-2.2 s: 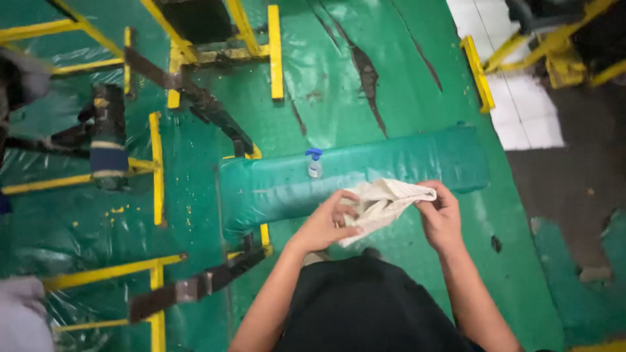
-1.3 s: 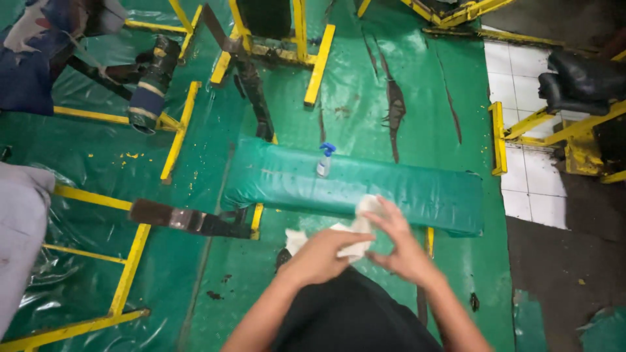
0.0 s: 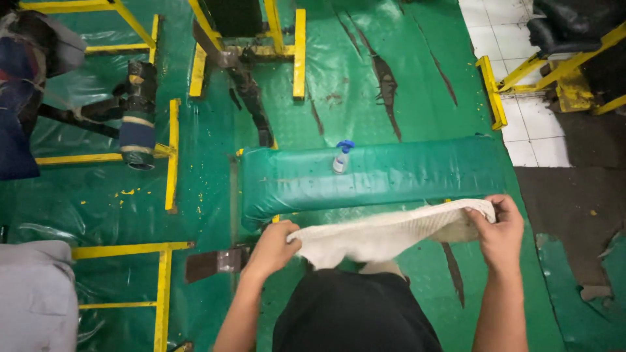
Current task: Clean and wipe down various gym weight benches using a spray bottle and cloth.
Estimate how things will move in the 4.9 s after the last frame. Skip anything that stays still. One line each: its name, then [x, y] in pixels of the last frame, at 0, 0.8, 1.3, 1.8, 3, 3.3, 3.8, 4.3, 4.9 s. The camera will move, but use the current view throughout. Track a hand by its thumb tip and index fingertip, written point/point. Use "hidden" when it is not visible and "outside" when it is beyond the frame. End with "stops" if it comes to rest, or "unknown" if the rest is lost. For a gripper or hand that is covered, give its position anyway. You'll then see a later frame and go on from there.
white cloth: [389, 236] [388, 216] [374, 226] [373, 234] [351, 201] [351, 208] [378, 207] [370, 218] [340, 212]
left hand: [300, 244]/[299, 233] [317, 215]/[316, 214] [358, 219]/[359, 216] [376, 218]/[372, 214] [302, 195]/[304, 198] [303, 190]/[306, 193] [346, 207]/[342, 201] [376, 217]/[359, 201] [347, 216]/[334, 214]
right hand: [469, 207]/[482, 205] [451, 218]/[453, 202] [399, 234]/[385, 220] [380, 224]/[386, 218] [408, 215]/[400, 199] [405, 201]/[406, 190] [414, 196]/[414, 183] [362, 212]/[361, 201] [354, 206]/[351, 199]

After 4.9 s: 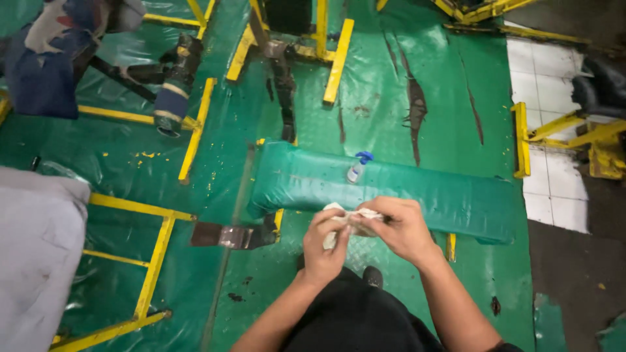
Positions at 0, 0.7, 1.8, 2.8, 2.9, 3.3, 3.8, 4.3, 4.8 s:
white cloth: [344, 221] [318, 224] [401, 203] [339, 189] [316, 190] [329, 222] [330, 202] [320, 210] [413, 194]
left hand: [351, 227]/[338, 221] [321, 246]/[311, 238] [322, 220]/[322, 213] [361, 209]/[347, 188] [354, 212]/[346, 192] [313, 191]/[316, 185] [317, 177]/[320, 167] [315, 208]/[332, 202] [384, 182]/[407, 182]
right hand: [359, 219]/[359, 211] [322, 209]/[326, 203] [468, 175]/[470, 170] [366, 207]/[357, 191] [357, 203]/[357, 188] [334, 222]/[335, 214] [341, 221]/[339, 212] [322, 232]/[331, 228] [439, 202]/[440, 192]

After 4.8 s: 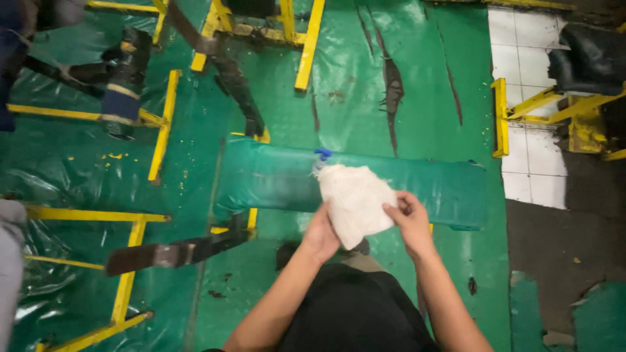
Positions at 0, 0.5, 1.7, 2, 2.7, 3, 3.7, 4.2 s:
white cloth: [356, 202] [418, 202] [433, 208] [481, 202] [487, 174] [483, 157] [467, 154] [456, 194]
clear spray bottle with blue trigger: [321, 161] [321, 161] [321, 161] [321, 161] [321, 161] [320, 165] [367, 188] [360, 195]
left hand: [320, 196]/[348, 191] [426, 215]/[413, 176] [428, 210]/[423, 203] [469, 209]/[460, 200] [324, 179]/[294, 176] [320, 161]/[313, 154] [369, 179]/[362, 174] [368, 184]/[360, 178]
right hand: [385, 208]/[387, 196] [421, 203]/[401, 196] [450, 209]/[449, 203] [496, 202]/[501, 197] [473, 180]/[487, 167] [474, 163]/[479, 152] [458, 157]/[463, 146] [444, 203]/[450, 190]

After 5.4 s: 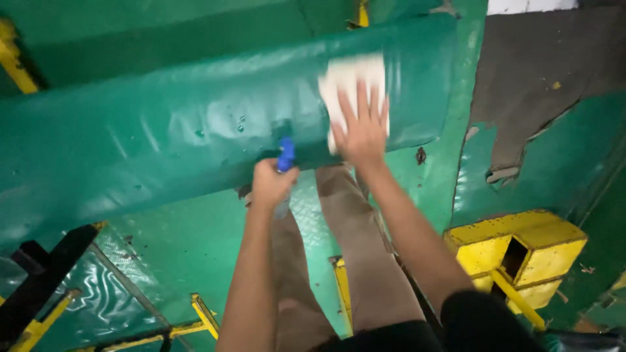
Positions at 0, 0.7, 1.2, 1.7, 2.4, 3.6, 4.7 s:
white cloth: [355, 96] [433, 105] [431, 27] [361, 131] [264, 139] [217, 155] [148, 115]
clear spray bottle with blue trigger: [284, 181] [331, 165] [332, 161] [287, 189] [154, 207] [159, 195] [148, 196]
left hand: [296, 170]/[290, 177] [346, 138]/[340, 151] [346, 135]/[341, 148] [295, 176]/[294, 180] [126, 179]/[142, 186] [135, 167]/[151, 176] [123, 168]/[140, 176]
right hand: [333, 119]/[341, 89] [409, 126]/[428, 99] [412, 35]/outside [339, 155]/[343, 128] [251, 163]/[244, 138] [203, 183]/[203, 156] [137, 142]/[121, 107]

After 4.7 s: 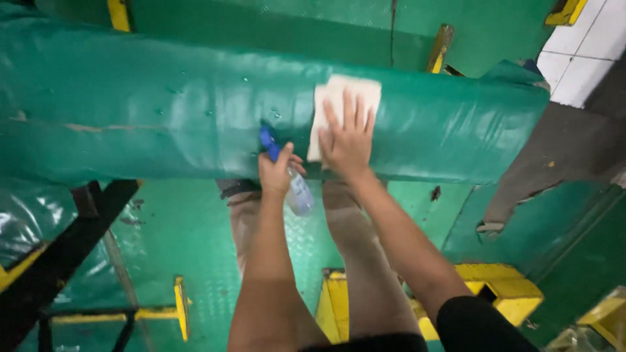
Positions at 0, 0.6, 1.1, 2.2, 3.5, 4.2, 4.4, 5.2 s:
white cloth: [344, 113] [313, 132] [283, 99] [233, 104] [217, 18] [185, 46] outside outside
clear spray bottle with blue trigger: [290, 175] [215, 164] [190, 157] [188, 155] [369, 94] [372, 96] [372, 91] [282, 57]
left hand: [289, 146]/[294, 157] [226, 131]/[228, 146] [205, 125]/[206, 144] [193, 114]/[201, 136] outside [215, 42]/[178, 2] outside outside
right hand: [320, 130]/[327, 100] [286, 153]/[296, 127] [256, 114]/[267, 89] [207, 134]/[202, 104] [319, 72]/[360, 55] [327, 70]/[368, 56] [322, 67]/[367, 48] [229, 44]/[265, 22]

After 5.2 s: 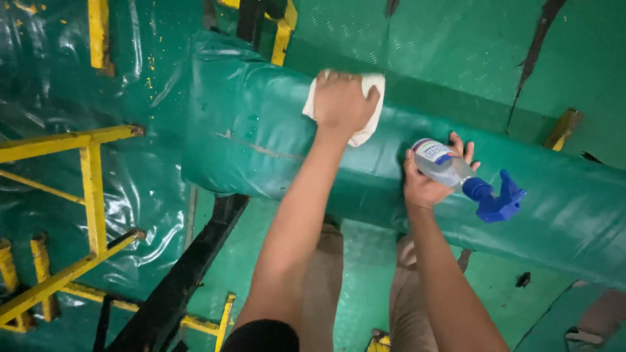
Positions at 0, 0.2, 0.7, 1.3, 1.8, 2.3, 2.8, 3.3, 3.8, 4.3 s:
white cloth: [345, 106] [338, 132] [317, 113] [281, 179] [254, 71] [309, 147] [294, 134] [191, 128] [227, 140] [248, 110]
clear spray bottle with blue trigger: [458, 175] [458, 172] [462, 165] [467, 160] [468, 164] [463, 166] [470, 152] [464, 138] [462, 139] [467, 146]
left hand: [374, 89]/[357, 70] [351, 151]/[346, 114] [339, 119]/[321, 86] [299, 190]/[278, 173] [283, 69]/[261, 38] [336, 162]/[318, 132] [312, 151]/[299, 121] [186, 114]/[167, 118] [260, 137]/[221, 130] [281, 122]/[250, 96]
right hand: [405, 151]/[447, 141] [403, 146]/[449, 133] [406, 142]/[451, 130] [409, 137]/[466, 133] [413, 140]/[459, 128] [411, 139]/[462, 130] [414, 133]/[469, 123] [406, 120]/[449, 111] [407, 121]/[459, 115] [409, 127]/[464, 121]

